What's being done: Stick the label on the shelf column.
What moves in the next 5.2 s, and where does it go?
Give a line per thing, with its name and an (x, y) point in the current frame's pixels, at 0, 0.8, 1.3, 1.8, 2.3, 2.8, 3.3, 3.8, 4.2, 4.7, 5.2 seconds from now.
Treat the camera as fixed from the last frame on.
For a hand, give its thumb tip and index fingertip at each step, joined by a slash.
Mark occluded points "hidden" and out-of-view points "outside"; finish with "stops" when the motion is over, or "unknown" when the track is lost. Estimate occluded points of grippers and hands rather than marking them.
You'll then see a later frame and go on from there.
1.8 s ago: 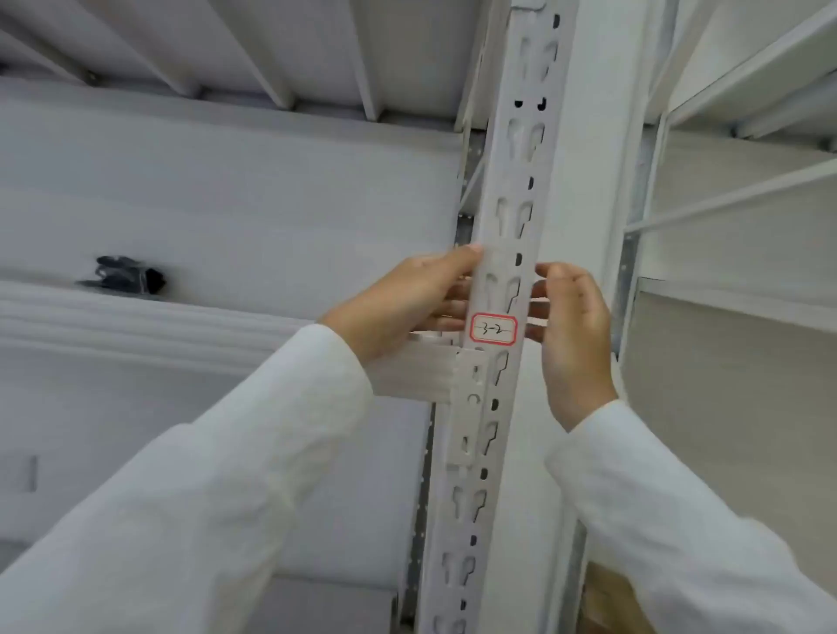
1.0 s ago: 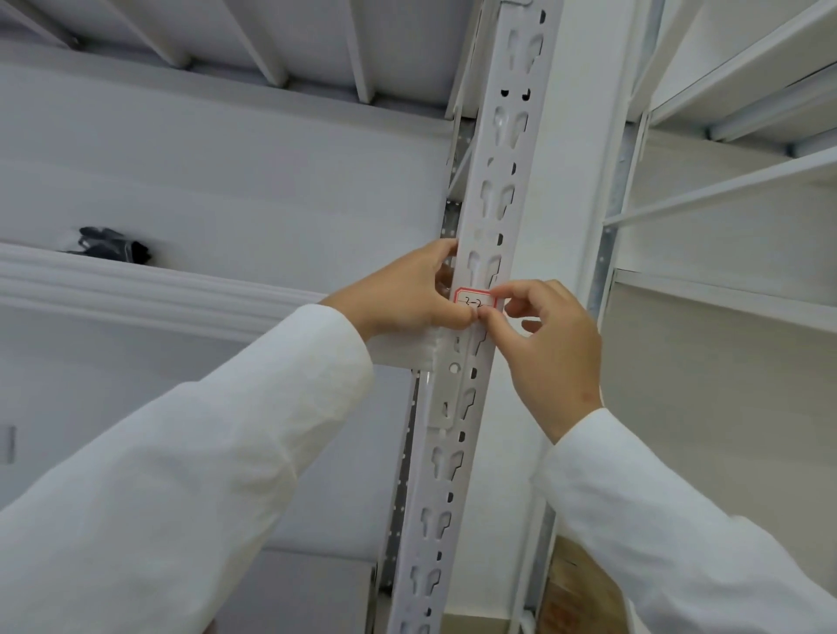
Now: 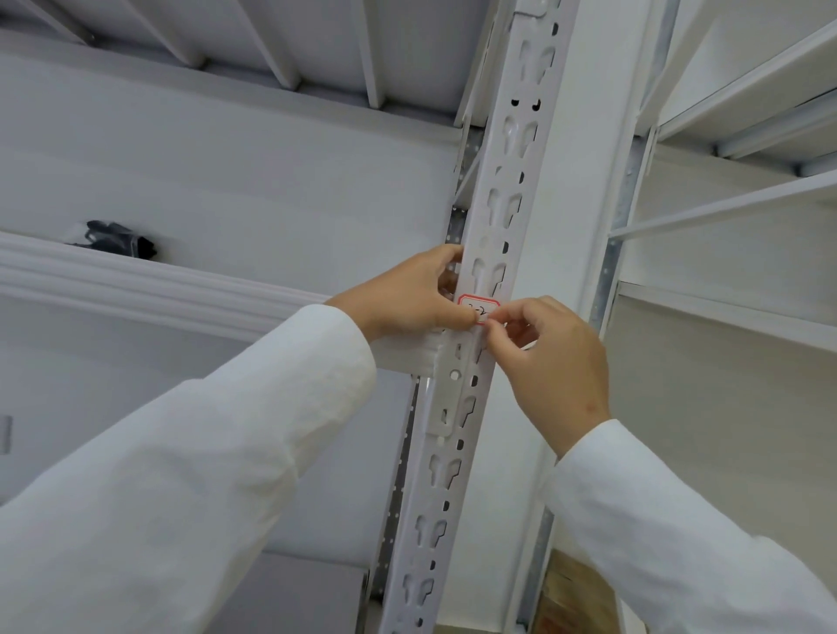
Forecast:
right hand: (489, 317)/(486, 322) (500, 315)/(490, 303) (496, 317)/(497, 310) (491, 327)/(487, 312) (494, 322)/(491, 305) (497, 301)/(495, 308) (499, 306)/(494, 308) (500, 302)/(496, 311) (500, 314)/(493, 310) (505, 308)/(497, 308) (497, 306)/(497, 304)

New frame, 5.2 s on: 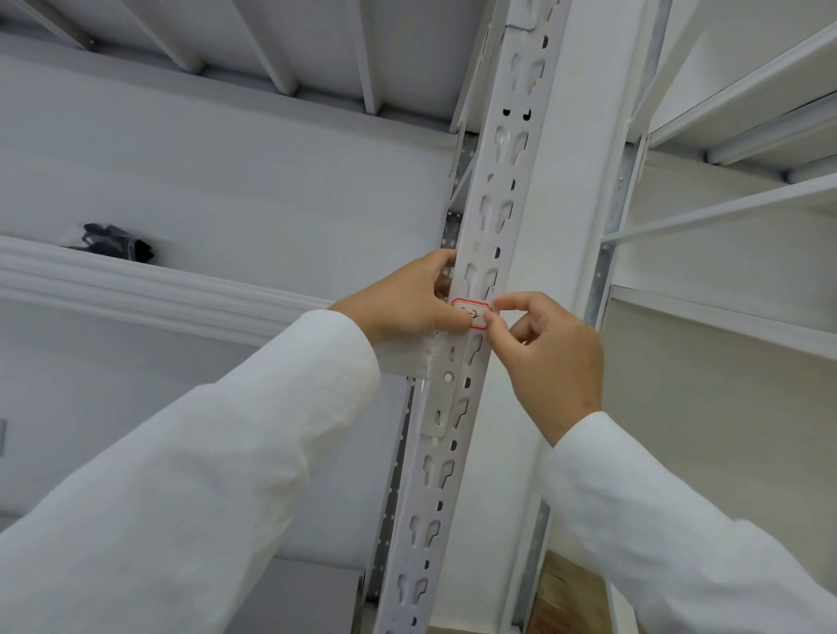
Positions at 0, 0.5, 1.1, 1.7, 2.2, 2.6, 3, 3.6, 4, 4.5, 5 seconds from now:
right hand: (489, 309)/(489, 307) (491, 298)/(491, 310) (494, 307)/(497, 305) (495, 302)/(496, 309) (496, 319)/(489, 308) (487, 321)/(483, 317) (491, 317)/(486, 304) (478, 337)/(469, 334) (490, 329)/(482, 311) (495, 313)/(490, 314) (481, 327)/(481, 317)

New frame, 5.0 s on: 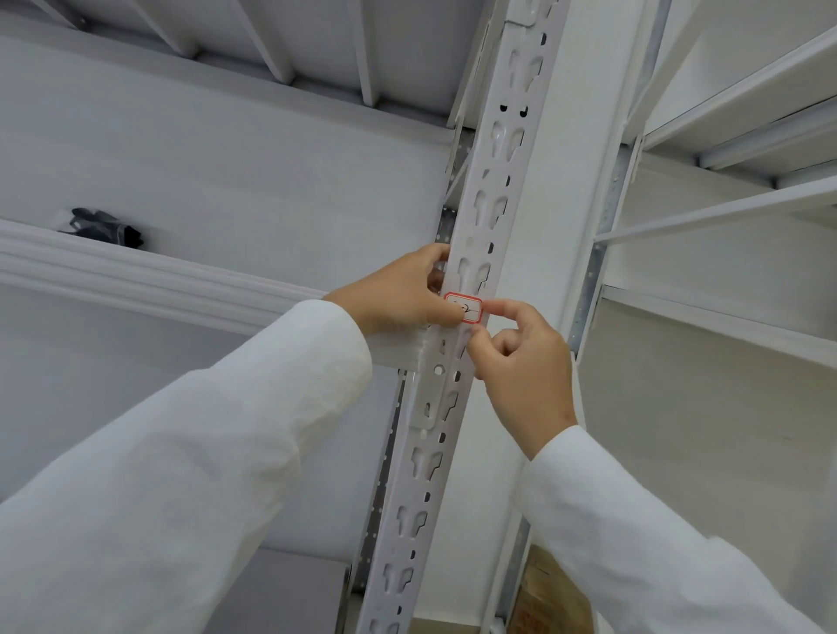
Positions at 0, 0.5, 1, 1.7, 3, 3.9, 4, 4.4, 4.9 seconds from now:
left hand: (468, 316)/(472, 263) (475, 316)/(474, 263) (467, 316)/(474, 266) (471, 316)/(473, 261) (457, 323)/(476, 278) (455, 322)/(472, 283) (453, 320)/(471, 283) (455, 326)/(461, 298) (453, 321)/(469, 286)
right hand: (473, 321)/(473, 311) (477, 320)/(473, 300) (462, 334)/(460, 341) (478, 303)/(477, 307) (465, 295)/(467, 303) (460, 285)/(457, 288) (452, 292)/(454, 295) (465, 273)/(467, 276) (458, 286)/(462, 285)

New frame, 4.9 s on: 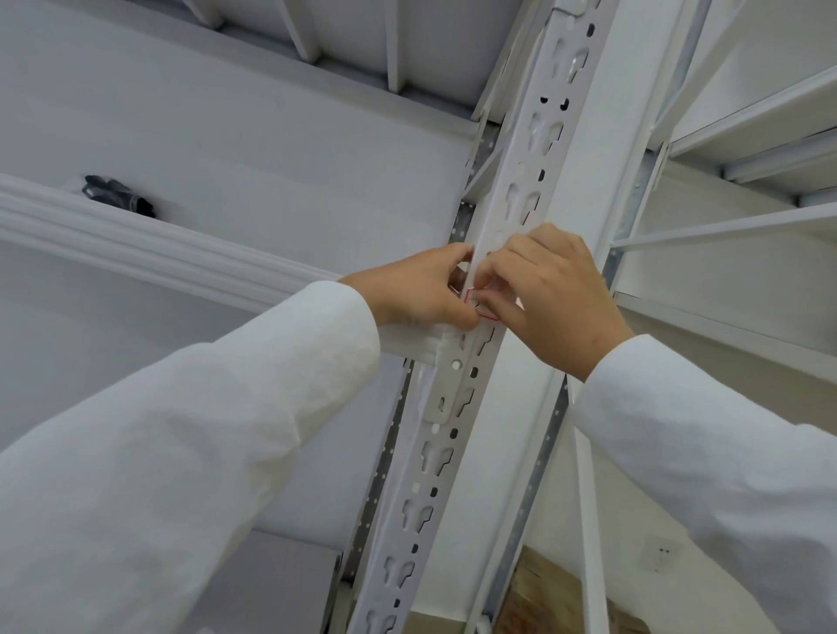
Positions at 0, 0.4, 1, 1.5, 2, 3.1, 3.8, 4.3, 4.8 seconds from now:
right hand: (482, 280)/(485, 280) (491, 270)/(496, 276) (485, 278)/(492, 281) (492, 267)/(500, 279) (480, 284)/(488, 290) (487, 288)/(493, 294) (490, 286)/(495, 288) (492, 280)/(504, 294) (503, 293)/(508, 284)

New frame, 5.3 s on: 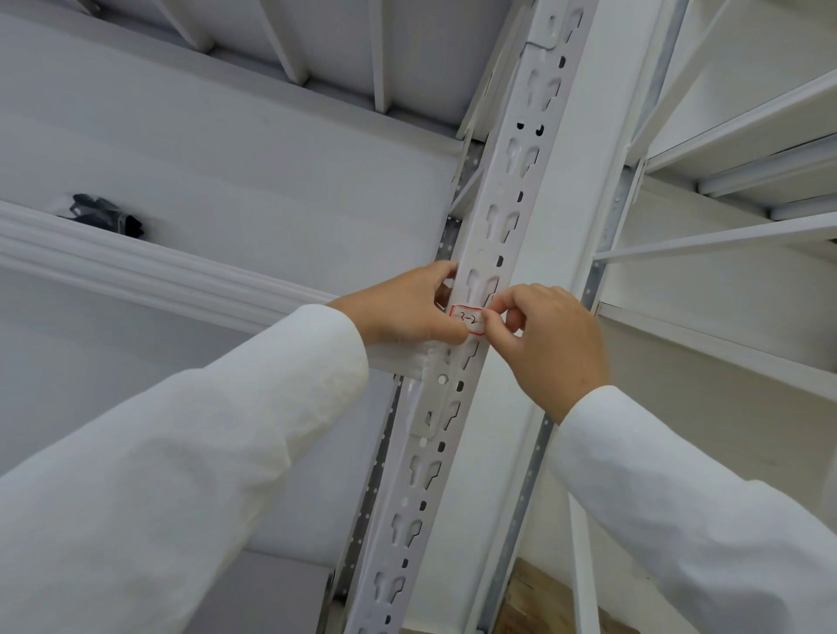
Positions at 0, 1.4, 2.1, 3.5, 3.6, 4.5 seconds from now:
red-bordered white label marked 3-2: (468, 319) (462, 317) (461, 318) (464, 296) (432, 297) (70, 503)
left hand: (470, 331)/(481, 283) (471, 328)/(480, 290) (462, 322)/(483, 287) (443, 286)/(461, 279) (417, 310)/(424, 307) (74, 504)/(75, 509)
right hand: (489, 306)/(490, 318) (485, 318)/(484, 327) (475, 306)/(475, 316) (481, 290)/(469, 291) (448, 292)/(436, 294) (110, 493)/(79, 503)

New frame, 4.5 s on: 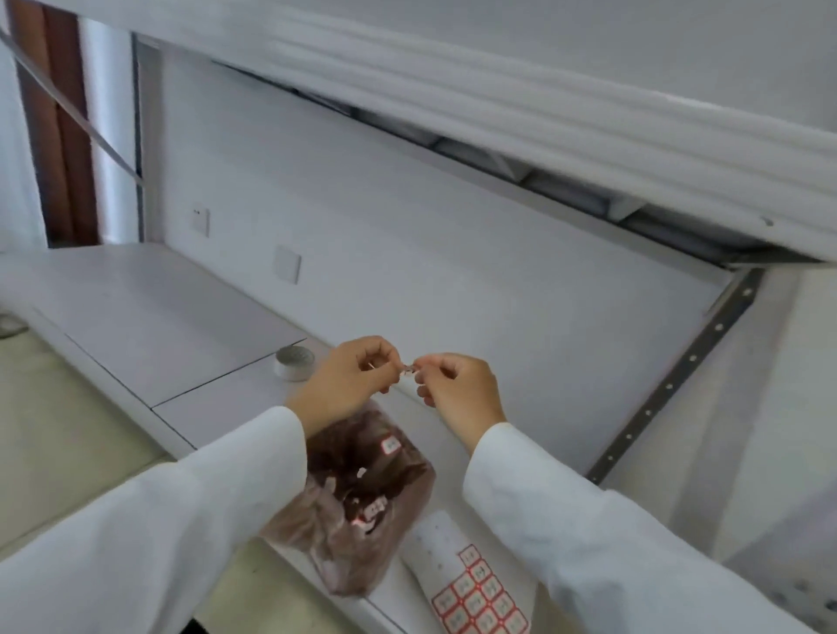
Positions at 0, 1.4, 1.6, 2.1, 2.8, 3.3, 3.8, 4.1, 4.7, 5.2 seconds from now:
left hand: (400, 368)/(402, 374) (568, 370)/(586, 389) outside outside outside outside outside outside outside outside
right hand: (425, 367)/(407, 370) (645, 342)/(620, 353) outside outside outside outside outside outside outside outside

